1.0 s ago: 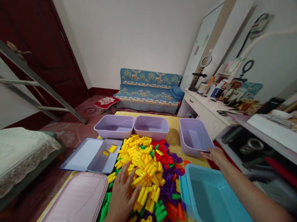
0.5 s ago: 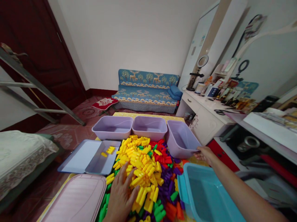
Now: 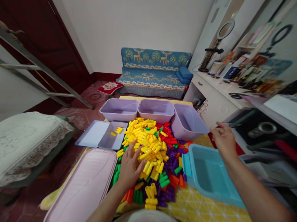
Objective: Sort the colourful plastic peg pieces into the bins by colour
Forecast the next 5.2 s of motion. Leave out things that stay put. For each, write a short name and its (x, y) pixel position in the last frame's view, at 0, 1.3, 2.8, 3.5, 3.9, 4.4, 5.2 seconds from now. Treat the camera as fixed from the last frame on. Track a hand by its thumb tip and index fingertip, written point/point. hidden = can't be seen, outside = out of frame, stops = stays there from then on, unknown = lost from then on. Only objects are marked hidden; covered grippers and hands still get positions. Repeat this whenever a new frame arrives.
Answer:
box with pink lid: (86, 184) (86, 184) (86, 184) (86, 184) (81, 185) (76, 185) (84, 173)
left hand: (143, 159)/(143, 147) (143, 143)/(142, 133) (150, 151)/(152, 143) (139, 151)/(141, 142) (109, 171)/(109, 165) (106, 169)/(108, 163) (117, 134)/(120, 127)

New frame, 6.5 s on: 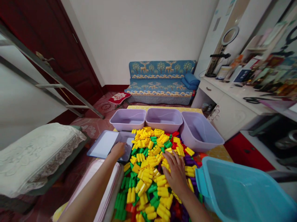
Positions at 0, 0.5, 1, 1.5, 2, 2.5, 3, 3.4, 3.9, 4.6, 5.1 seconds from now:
turquoise plastic bin: (240, 192) (240, 192) (240, 192) (250, 199) (254, 172) (245, 189) (228, 177) (227, 177) (231, 178) stops
heap of colourful peg pieces: (156, 173) (156, 173) (158, 173) (160, 173) (160, 173) (160, 173) (160, 173) (160, 173) (160, 173) (158, 165) (158, 167)
left hand: (122, 148)/(126, 143) (123, 145)/(125, 142) (160, 162)/(162, 153) (159, 162)/(162, 153) (159, 162)/(162, 153) (160, 163)/(162, 153) (159, 163)/(163, 153) (159, 163)/(163, 153) (159, 163)/(162, 152) (156, 163)/(162, 152) (157, 159)/(162, 152)
right hand: (166, 166)/(162, 154) (166, 166)/(162, 155) (181, 177)/(179, 163) (214, 198)/(213, 184) (224, 174)/(227, 168) (212, 196)/(210, 185) (216, 202)/(208, 189) (213, 203)/(205, 186) (180, 175)/(179, 162) (162, 161)/(162, 150) (164, 158)/(163, 148)

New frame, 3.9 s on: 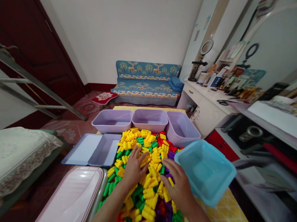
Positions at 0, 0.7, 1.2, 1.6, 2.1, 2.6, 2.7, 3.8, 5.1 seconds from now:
heap of colourful peg pieces: (145, 174) (144, 166) (145, 168) (144, 172) (145, 172) (145, 169) (145, 168) (145, 169) (147, 171)
left hand: (145, 163)/(149, 153) (143, 164)/(148, 153) (143, 160)/(149, 152) (154, 147)/(158, 137) (146, 134)/(144, 125) (142, 145)/(138, 136) (143, 146)/(141, 137) (130, 168)/(127, 156) (148, 159)/(146, 141)
right hand: (165, 173)/(164, 161) (148, 161)/(148, 150) (150, 158)/(149, 148) (153, 142)/(154, 135) (154, 136)/(155, 130) (145, 144)/(151, 140) unknown

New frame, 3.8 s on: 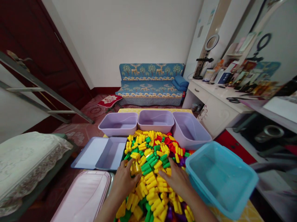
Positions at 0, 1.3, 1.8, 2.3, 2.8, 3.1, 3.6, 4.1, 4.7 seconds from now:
heap of colourful peg pieces: (152, 174) (154, 177) (154, 182) (154, 182) (154, 181) stops
left hand: (137, 173)/(134, 160) (155, 165)/(152, 144) (129, 205)/(129, 182) outside/(132, 210) (141, 220)/(150, 199) (155, 200)/(155, 173) (139, 167)/(135, 149) (128, 196)/(123, 175) (143, 184)/(134, 163)
right hand: (161, 170)/(168, 158) (157, 154)/(156, 144) outside/(190, 204) outside/(200, 209) (175, 212)/(179, 189) (170, 193)/(169, 181) (169, 167)/(171, 152) (192, 215)/(195, 200) (162, 178)/(160, 168)

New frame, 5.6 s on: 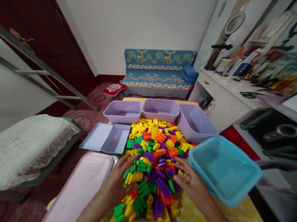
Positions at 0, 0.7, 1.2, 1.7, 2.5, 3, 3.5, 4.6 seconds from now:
heap of colourful peg pieces: (154, 167) (155, 168) (155, 166) (157, 161) (154, 163) stops
green peg piece: hidden hidden hidden (176, 145) (173, 153) (229, 172) stops
left hand: (133, 182)/(136, 158) (125, 214)/(131, 185) (147, 197)/(144, 173) (153, 154)/(152, 136) (145, 163)/(145, 151) (145, 163)/(145, 151) (143, 163)/(146, 154) (143, 163)/(144, 155)
right hand: (175, 175)/(175, 159) (166, 213)/(169, 182) (157, 205)/(161, 179) (169, 157)/(178, 139) (169, 166)/(167, 156) (189, 162)/(197, 151) (164, 165)/(158, 153) (171, 155)/(172, 147)

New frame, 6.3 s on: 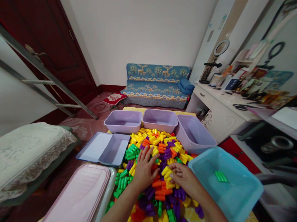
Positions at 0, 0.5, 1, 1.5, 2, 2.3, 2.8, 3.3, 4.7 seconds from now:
yellow peg piece: (167, 173) (191, 136) stops
orange peg piece: (162, 148) (162, 148) (162, 148) (161, 149) (167, 149) (166, 153) (165, 126) (151, 121) (151, 121)
left hand: (155, 168)/(160, 154) (155, 168)/(160, 154) (155, 168)/(154, 149) (155, 168)/(156, 150) (155, 169)/(156, 153) (155, 169)/(157, 154) (155, 169)/(157, 154) (154, 164)/(157, 154) (149, 166)/(154, 162)
right hand: (169, 173)/(169, 170) (180, 151)/(180, 148) (167, 162)/(164, 152) (163, 156)/(160, 143) (166, 151)/(166, 148) (167, 154)/(165, 151) (169, 134)/(168, 129) (166, 156)/(164, 154) (170, 159)/(166, 149)

